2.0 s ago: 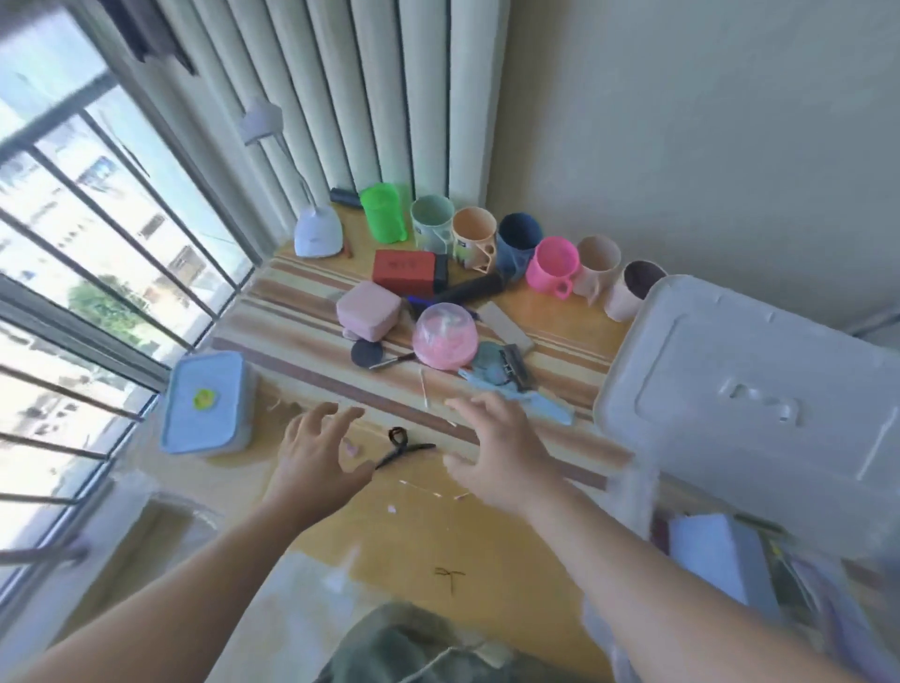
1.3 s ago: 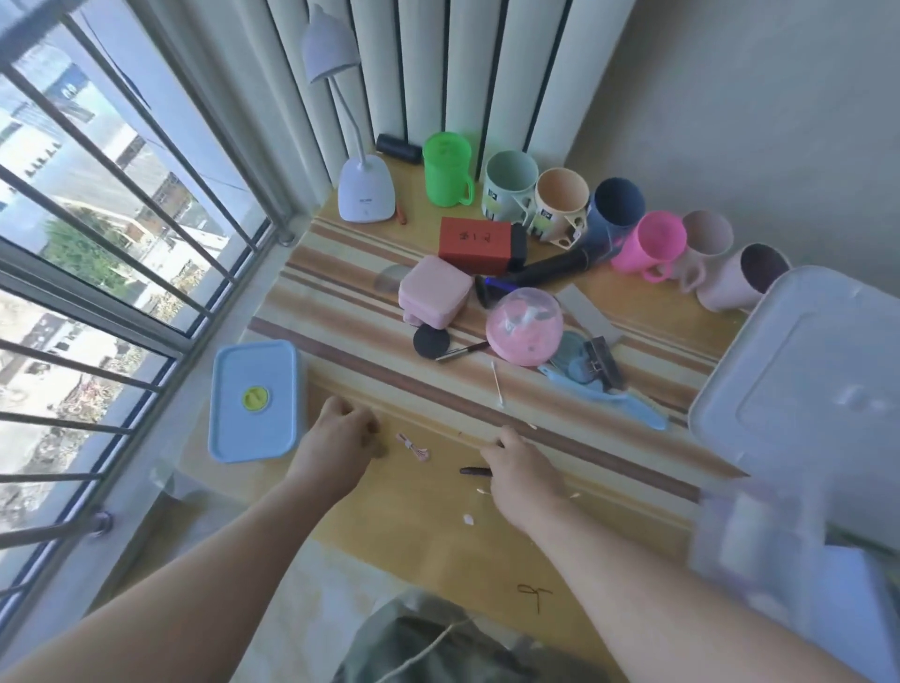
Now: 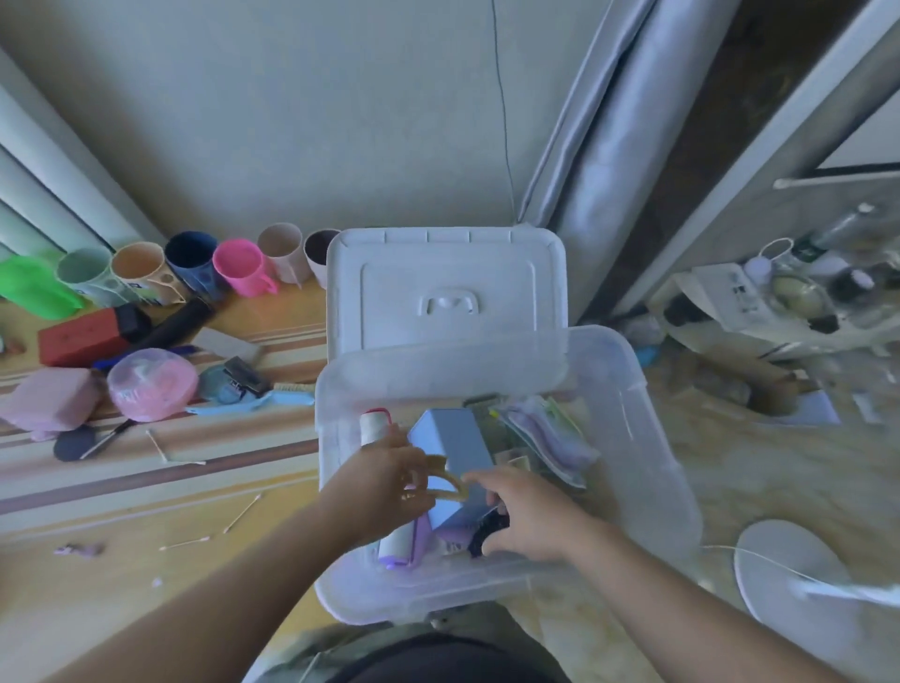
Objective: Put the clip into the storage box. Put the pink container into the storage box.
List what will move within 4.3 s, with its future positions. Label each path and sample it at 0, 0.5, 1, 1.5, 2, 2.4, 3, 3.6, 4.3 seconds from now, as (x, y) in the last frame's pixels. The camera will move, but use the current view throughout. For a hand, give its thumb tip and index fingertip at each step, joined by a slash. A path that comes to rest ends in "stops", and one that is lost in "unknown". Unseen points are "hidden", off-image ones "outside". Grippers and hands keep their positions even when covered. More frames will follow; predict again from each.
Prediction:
tan hair claw clip: (439, 483) (467, 516) (386, 540) hidden hidden hidden hidden (341, 521) hidden
pink square box: (52, 399) (52, 399) (52, 399) (52, 399) (52, 399) (60, 391) (41, 372) (391, 392) (457, 445)
round pink container with clear dome: (152, 384) (152, 384) (152, 384) (152, 384) (145, 384) (169, 387) (164, 370) (503, 415) (521, 476)
left hand: (428, 498)/(421, 490) (455, 536)/(453, 501) (373, 488)/(375, 462) (206, 468)/(203, 439) (71, 432)/(62, 386) (72, 407)/(23, 372) (45, 407)/outside (384, 457)/(369, 350) (463, 504)/(456, 407)
right hand: (482, 552)/(459, 484) (463, 502)/(457, 472) (390, 515)/(386, 494) (261, 438)/(244, 407) (108, 409)/(108, 358) (120, 417)/(148, 343) (105, 413)/(128, 313) (465, 465)/(523, 369) (501, 507)/(507, 442)

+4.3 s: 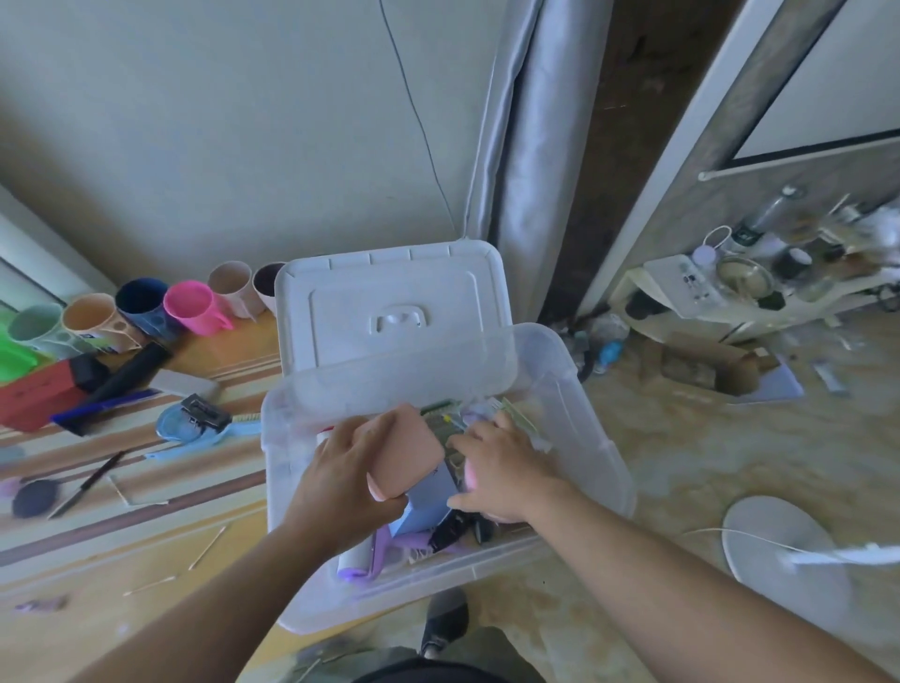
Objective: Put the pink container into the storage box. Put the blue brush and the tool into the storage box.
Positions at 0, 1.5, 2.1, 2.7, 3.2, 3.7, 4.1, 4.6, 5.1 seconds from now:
pink square box: (404, 451) (498, 399) (492, 399) (505, 406) stops
round pink container with clear dome: (474, 475) (533, 461) stops
light blue brush: (207, 432) (207, 432) (207, 432) (207, 432) (207, 432) (189, 456) (149, 426) (380, 455) (395, 554)
small dark gray tool: (205, 413) (205, 413) (205, 413) (205, 413) (197, 406) (203, 436) (141, 399) (355, 436) (401, 515)
teal round plastic gadget: (177, 424) (177, 424) (177, 424) (177, 424) (177, 424) (174, 468) (125, 447) (256, 413) (344, 449)
left hand: (404, 503)/(391, 413) (400, 489)/(393, 421) (406, 487)/(406, 427) (122, 462)/(110, 413) (102, 487)/(99, 440) (147, 481)/(164, 439) (106, 471)/(103, 430) (229, 451)/(225, 389) (338, 485)/(325, 425)
right hand: (449, 505)/(454, 443) (472, 410)/(528, 375) (476, 431)/(479, 408) (186, 434)/(176, 397) (187, 464)/(183, 417) (206, 461)/(195, 454) (152, 429)/(129, 420) (367, 471)/(346, 456) (415, 538)/(405, 528)

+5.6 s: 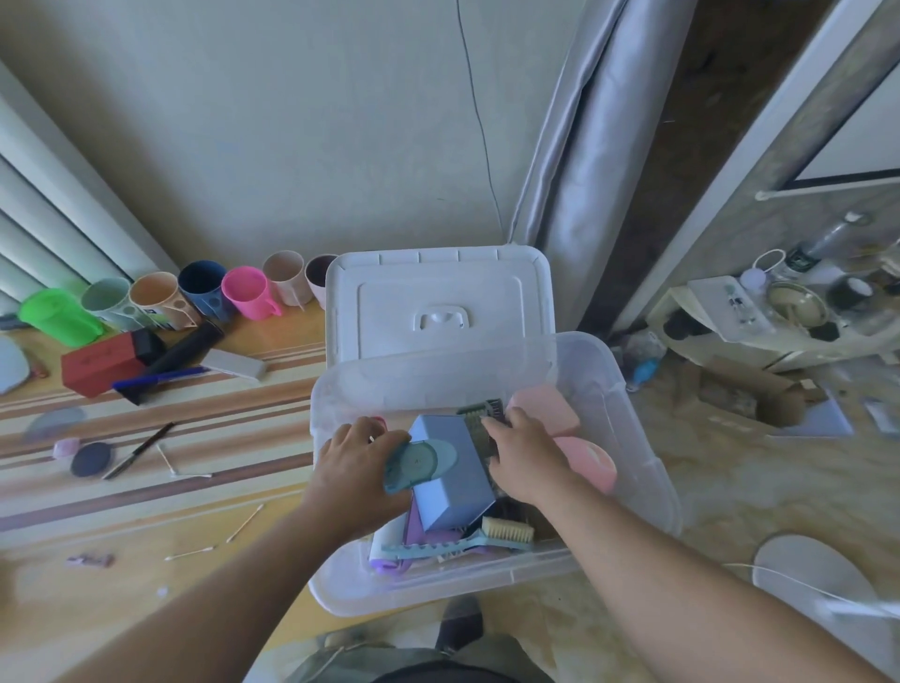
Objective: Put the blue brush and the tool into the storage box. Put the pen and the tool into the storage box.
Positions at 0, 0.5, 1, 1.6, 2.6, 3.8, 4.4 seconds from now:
teal round plastic gadget: (419, 463) (423, 477) (387, 431) (373, 466) hidden (396, 461) (396, 461)
blue pen: (160, 376) (160, 376) (160, 376) (160, 376) (160, 376) (208, 379) (431, 424)
flat translucent white tool case: (233, 363) (233, 363) (233, 363) (233, 363) (219, 361) (259, 338) (495, 413)
left hand: (408, 492)/(406, 441) (421, 501)/(426, 451) (377, 508)/(379, 451) (367, 518)/(355, 456) (110, 401)/(112, 370) (159, 390)/(173, 381) (392, 443)/(400, 433)
right hand: (495, 455)/(487, 414) (436, 499)/(434, 466) (390, 457)/(405, 423) (374, 464)/(390, 421) (202, 376)/(209, 351) (249, 357)/(251, 349) (497, 441)/(505, 406)

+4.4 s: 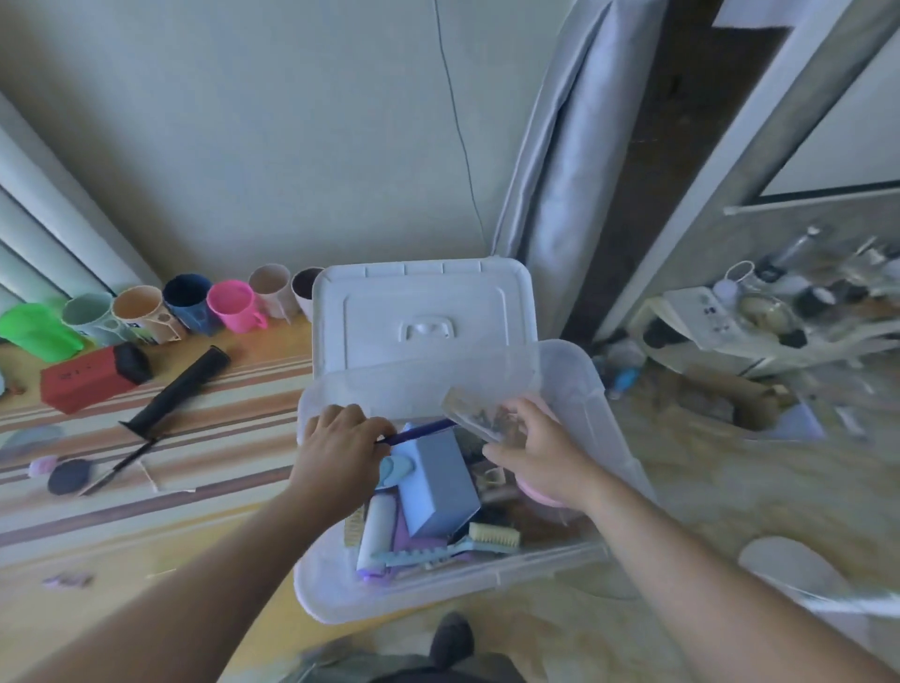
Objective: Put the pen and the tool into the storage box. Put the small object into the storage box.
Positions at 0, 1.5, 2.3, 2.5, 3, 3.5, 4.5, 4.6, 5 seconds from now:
blue pen: (419, 431) (409, 540) hidden hidden hidden hidden (385, 544) stops
flat translucent white tool case: (481, 420) (527, 420) stops
round black needle case: (69, 476) (69, 476) (69, 476) (69, 476) (79, 475) (40, 492) (369, 481) (373, 487) (403, 505)
thin black pen: (120, 466) (120, 466) (120, 466) (120, 466) (58, 471) (15, 463) (379, 535) (414, 525) (414, 525)
left hand: (381, 450)/(388, 440) (382, 510)/(374, 471) (75, 538)/(89, 514) (25, 539)/(48, 511) (70, 491)/(78, 451) (30, 515)/(24, 482) (372, 508)/(363, 459) (377, 513)/(363, 461) (400, 555)/(389, 468)
right hand: (483, 445)/(491, 412) (413, 519)/(408, 482) (161, 492)/(158, 469) (135, 489)/(139, 472) (110, 465)/(101, 470) (119, 460)/(114, 462) (420, 536)/(421, 533) (418, 531)/(418, 508) (400, 539)/(402, 473)

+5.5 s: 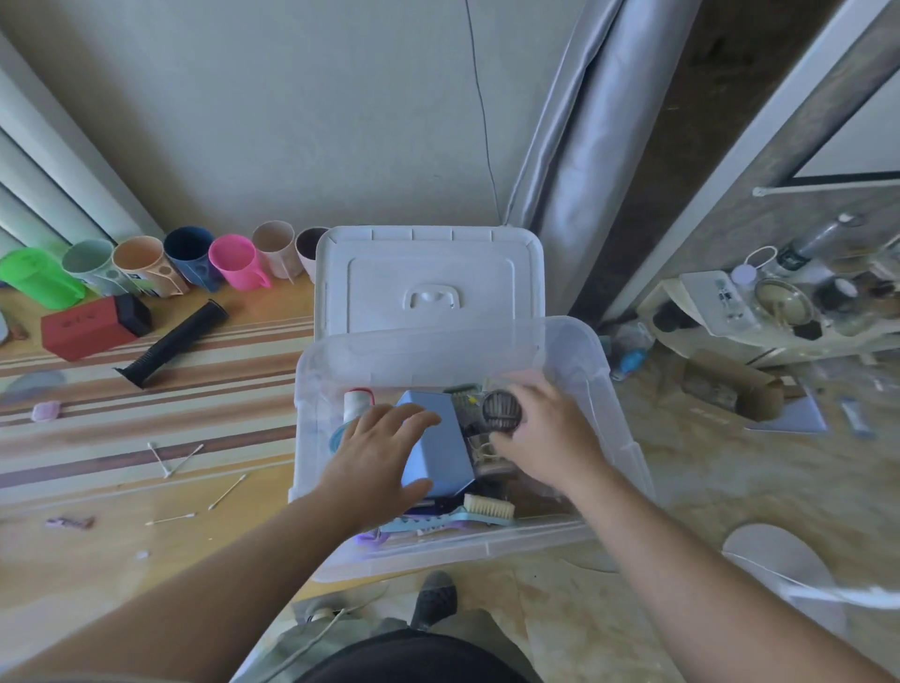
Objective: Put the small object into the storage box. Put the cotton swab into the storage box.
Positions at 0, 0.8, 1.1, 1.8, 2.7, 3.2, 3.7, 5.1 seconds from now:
round black needle case: (501, 411) (542, 379) stops
small pink cube: (45, 411) (45, 411) (45, 411) (51, 412) hidden hidden hidden (449, 451)
clear plastic protractor: (34, 384) (34, 384) (34, 384) (34, 384) (46, 396) (46, 428) (73, 421) (538, 448)
red box with black end: (94, 325) (94, 325) (94, 325) (94, 325) (92, 322) (82, 372) (75, 396) (75, 396)
left hand: (433, 481)/(435, 417) (377, 451)/(381, 392) (183, 467)/(187, 421) (15, 427)/(29, 388) (42, 409)/(16, 392) (35, 442)/(33, 444) (46, 412)/(50, 422) (464, 451)/(461, 422)
right hand: (492, 436)/(500, 390) (429, 434)/(439, 383) (276, 430)/(261, 391) (90, 423)/(84, 406) (67, 355)/(53, 334) (72, 378)/(49, 341) (79, 436)/(75, 394) (524, 454)/(546, 426)

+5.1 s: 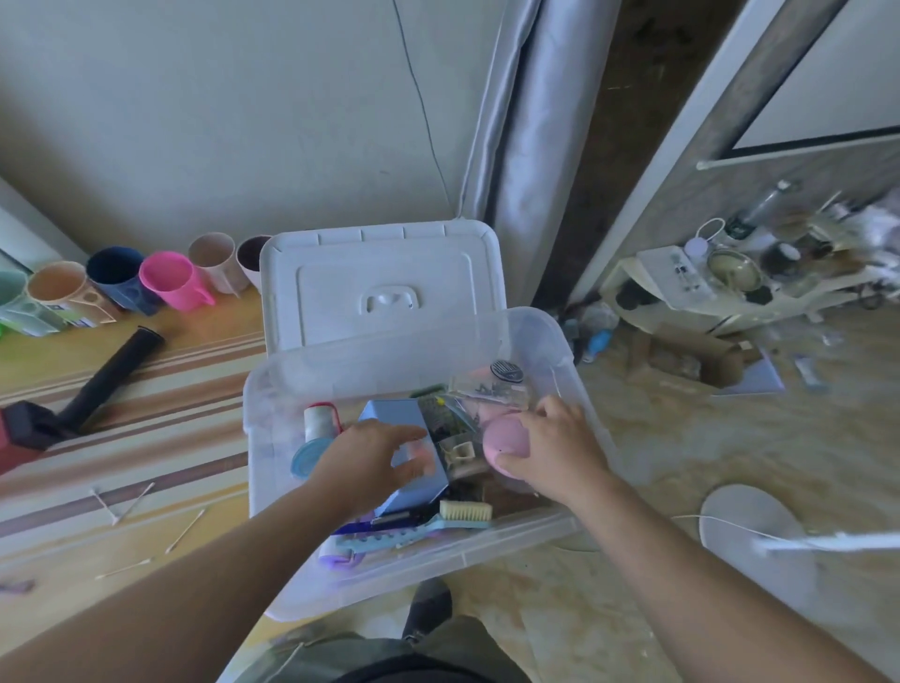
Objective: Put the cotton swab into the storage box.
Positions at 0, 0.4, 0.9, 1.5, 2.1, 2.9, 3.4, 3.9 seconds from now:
small pink cube: (419, 459) (366, 529) (351, 537) hidden hidden hidden hidden hidden
clear plastic protractor: (509, 445) (435, 499) (388, 536) hidden hidden hidden hidden hidden
cotton swab: (104, 506) (104, 506) (104, 506) (104, 506) (104, 506) (52, 542) (16, 568) (35, 591)
cotton swab: (135, 503) (135, 503) (135, 503) (135, 503) (135, 503) (128, 516) (175, 538) (179, 541)
cotton swab: (124, 568) (124, 568) (124, 568) (124, 568) (139, 574) (104, 501) (13, 567) (32, 591)
cotton swab: (187, 530) (187, 530) (187, 530) (187, 530) (183, 538) (143, 533) (169, 540) (169, 541)
left hand: (431, 459)/(427, 428) (389, 542)/(377, 513) (356, 533)/(346, 514) (81, 552)/(87, 515) (92, 579)/(105, 578) (62, 501)/(72, 506) outside (6, 587)/(5, 595)
right hand: (495, 454)/(516, 421) (444, 516)/(445, 474) (403, 525)/(393, 464) (143, 505)/(139, 491) (189, 526)/(198, 523) (134, 500)/(139, 501) (181, 524)/(173, 520) (200, 527)/(185, 526)

